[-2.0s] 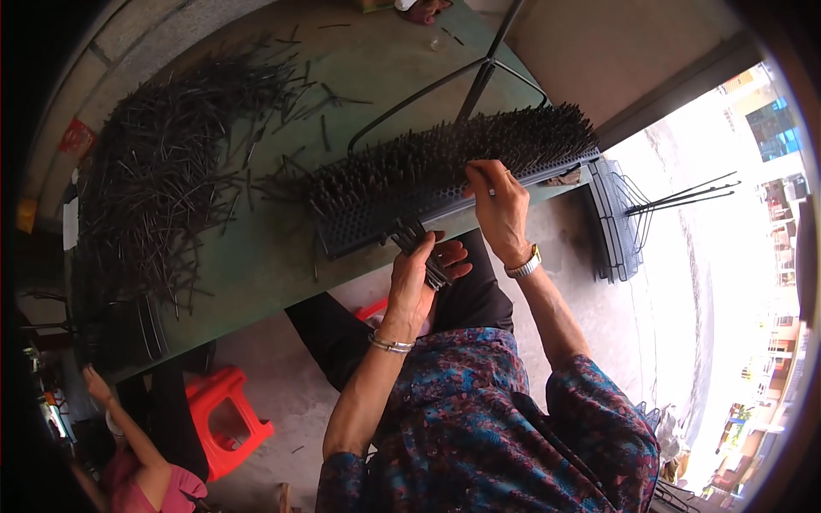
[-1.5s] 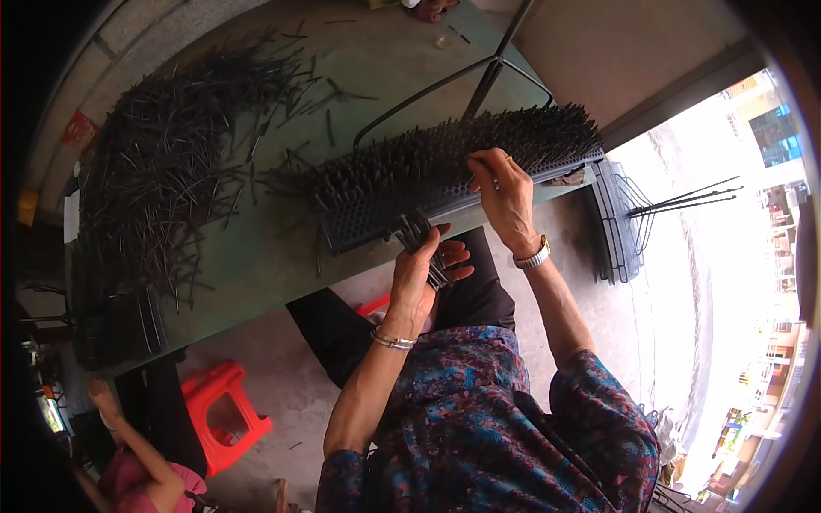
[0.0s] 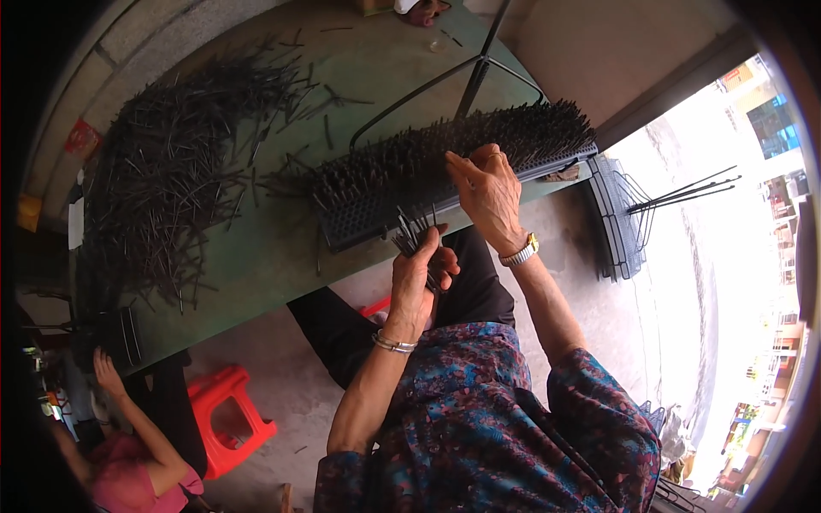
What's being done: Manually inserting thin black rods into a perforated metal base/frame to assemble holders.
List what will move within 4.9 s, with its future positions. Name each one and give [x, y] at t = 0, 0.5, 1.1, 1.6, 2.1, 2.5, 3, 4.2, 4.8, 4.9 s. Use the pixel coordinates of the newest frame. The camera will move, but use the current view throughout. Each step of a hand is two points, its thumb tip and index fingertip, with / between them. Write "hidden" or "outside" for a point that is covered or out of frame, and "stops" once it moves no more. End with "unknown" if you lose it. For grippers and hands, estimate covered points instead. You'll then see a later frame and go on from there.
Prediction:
left hand: [434, 229]/[444, 232] [447, 235]/[461, 239] [434, 233]/[445, 240] [438, 234]/[449, 238] [435, 235]/[446, 239] [437, 234]/[449, 237] [439, 231]/[453, 236] [449, 232]/[463, 236] [456, 235]/[471, 242] [446, 229]/[461, 234]
right hand: [457, 168]/[454, 153] [458, 214]/[455, 207] [484, 164]/[485, 161] [472, 170]/[476, 163] [462, 168]/[463, 165] [460, 189]/[466, 186] [500, 170]/[499, 164] [507, 161]/[509, 159] [463, 213]/[462, 209] [467, 206]/[469, 202]

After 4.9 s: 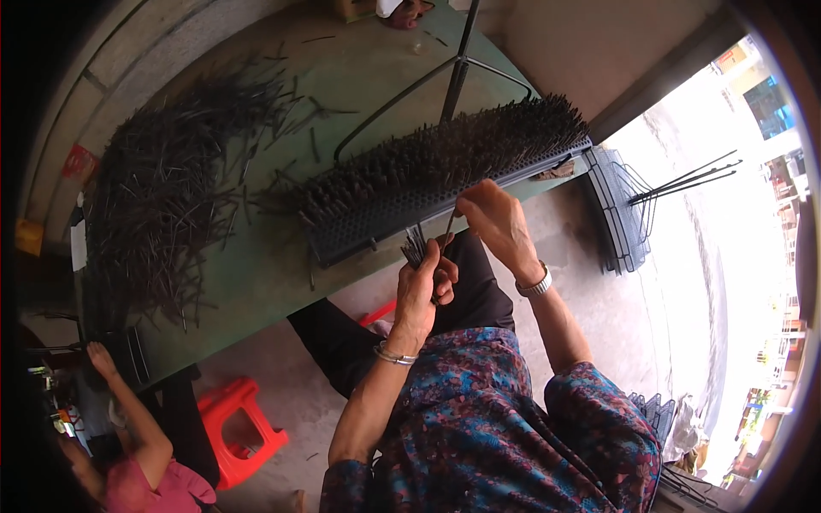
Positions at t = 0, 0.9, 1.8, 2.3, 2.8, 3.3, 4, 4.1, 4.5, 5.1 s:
bundle of thin black rods: [418, 251] [413, 255] [405, 249] [404, 251] stops
left hand: [434, 237]/[451, 240] [429, 241]/[452, 252] [415, 237]/[432, 240] [414, 242]/[428, 245] [416, 242]/[428, 244] [424, 247]/[433, 252] [408, 233]/[422, 232] [406, 233]/[419, 231] [403, 234]/[418, 232] [408, 238]/[424, 236]
right hand: [454, 213]/[456, 208] [467, 184]/[475, 182] [443, 164]/[448, 161] [437, 170]/[439, 166] [424, 226]/[423, 224] [434, 216]/[433, 220] [458, 167]/[462, 161] stops

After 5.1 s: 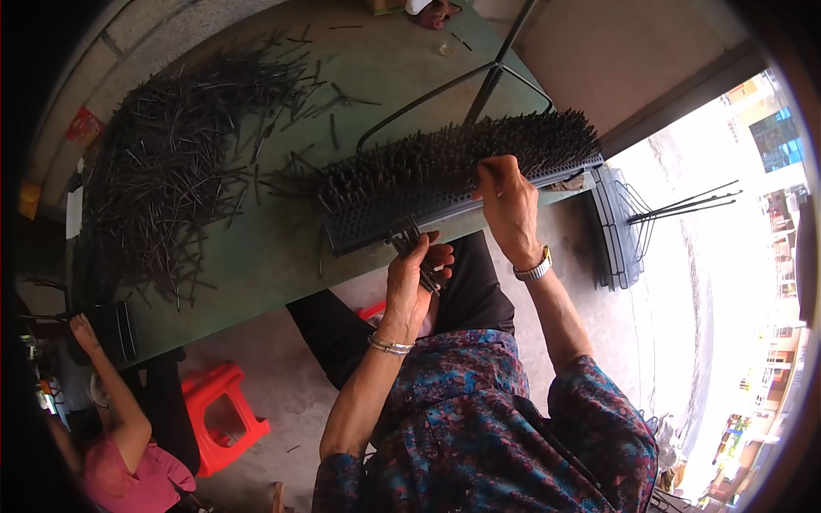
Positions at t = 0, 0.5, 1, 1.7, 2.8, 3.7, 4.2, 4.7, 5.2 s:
left hand: [423, 235]/[438, 235] [423, 236]/[438, 235] [416, 236]/[431, 236] [423, 236]/[436, 237] [435, 244]/[445, 252] [421, 235]/[435, 238] stops
right hand: [485, 170]/[489, 166] [480, 175]/[486, 170] [465, 180]/[467, 173] [467, 183]/[466, 175] [448, 223]/[442, 223] [459, 164]/[458, 161] [445, 170]/[445, 161] [437, 229]/[436, 225] [483, 182]/[483, 178]

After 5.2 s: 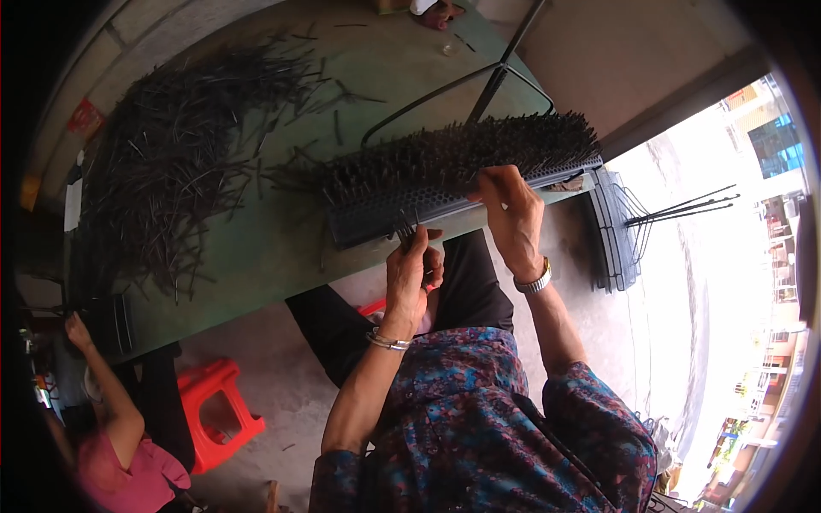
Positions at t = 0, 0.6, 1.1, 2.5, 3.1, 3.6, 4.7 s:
bundle of thin black rods: [410, 236] [409, 241] [408, 243] [413, 233] [409, 236] [409, 234] [428, 243]
left hand: [423, 228]/[439, 237] [422, 236]/[434, 237] [421, 236]/[439, 238] [423, 235]/[435, 236] [418, 232]/[432, 235] [414, 231]/[430, 233] [439, 243]/[456, 248]
right hand: [487, 179]/[486, 175] [472, 180]/[470, 176] [454, 186]/[456, 172] [467, 167]/[464, 162] [463, 165]/[460, 161] [437, 172]/[435, 164] [446, 220]/[441, 222]

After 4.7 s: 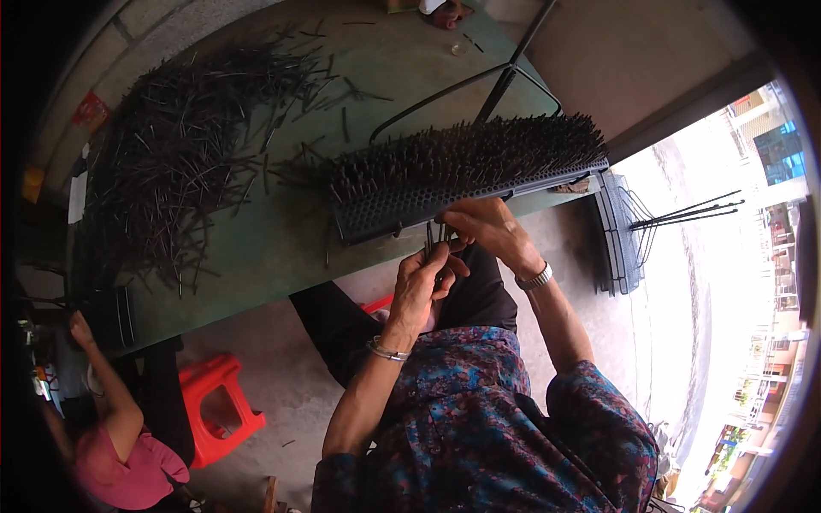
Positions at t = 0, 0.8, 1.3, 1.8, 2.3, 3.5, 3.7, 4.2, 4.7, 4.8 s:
bundle of thin black rods: [434, 242] [416, 235] [413, 232] [413, 231] [413, 231] [422, 233] [423, 232] [429, 233] [439, 233] [440, 233]
left hand: [445, 242]/[462, 247] [424, 232]/[440, 242] [421, 231]/[439, 237] [417, 230]/[439, 234] [417, 232]/[437, 235] [425, 235]/[447, 238] [427, 235]/[449, 238] [430, 236]/[455, 239] [440, 240]/[464, 243] [440, 239]/[464, 243]
right hand: [452, 220]/[447, 221] [477, 181]/[475, 176] [466, 166]/[466, 160] [467, 167]/[466, 161] [456, 167]/[454, 161] [444, 170]/[443, 165] [437, 174]/[438, 167] [447, 178]/[447, 168] [446, 185]/[445, 171] [451, 195]/[451, 177]

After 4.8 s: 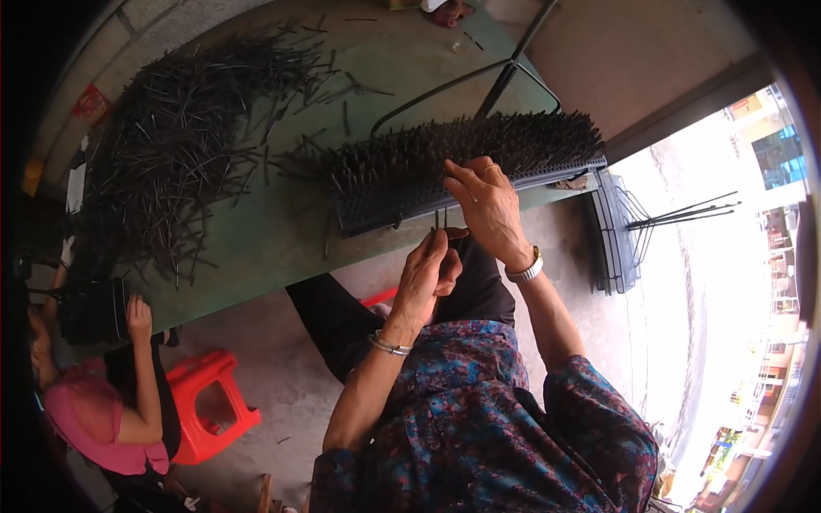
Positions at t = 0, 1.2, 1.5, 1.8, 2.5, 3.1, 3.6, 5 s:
thin black rod: hidden [436, 238] [439, 239] [439, 238] [464, 195] hidden hidden hidden
left hand: [440, 230]/[464, 235] [445, 237]/[463, 251] [449, 244]/[463, 254] [450, 242]/[468, 251] [455, 241]/[462, 241] [376, 252]/[384, 261] [335, 235]/[329, 229] [239, 194]/[214, 197]
right hand: [451, 187]/[451, 170] [486, 168]/[485, 164] [475, 169]/[475, 166] [460, 174]/[462, 162] [484, 183]/[484, 176] [466, 190]/[467, 178] [327, 135]/[346, 124] [233, 168]/[240, 162]

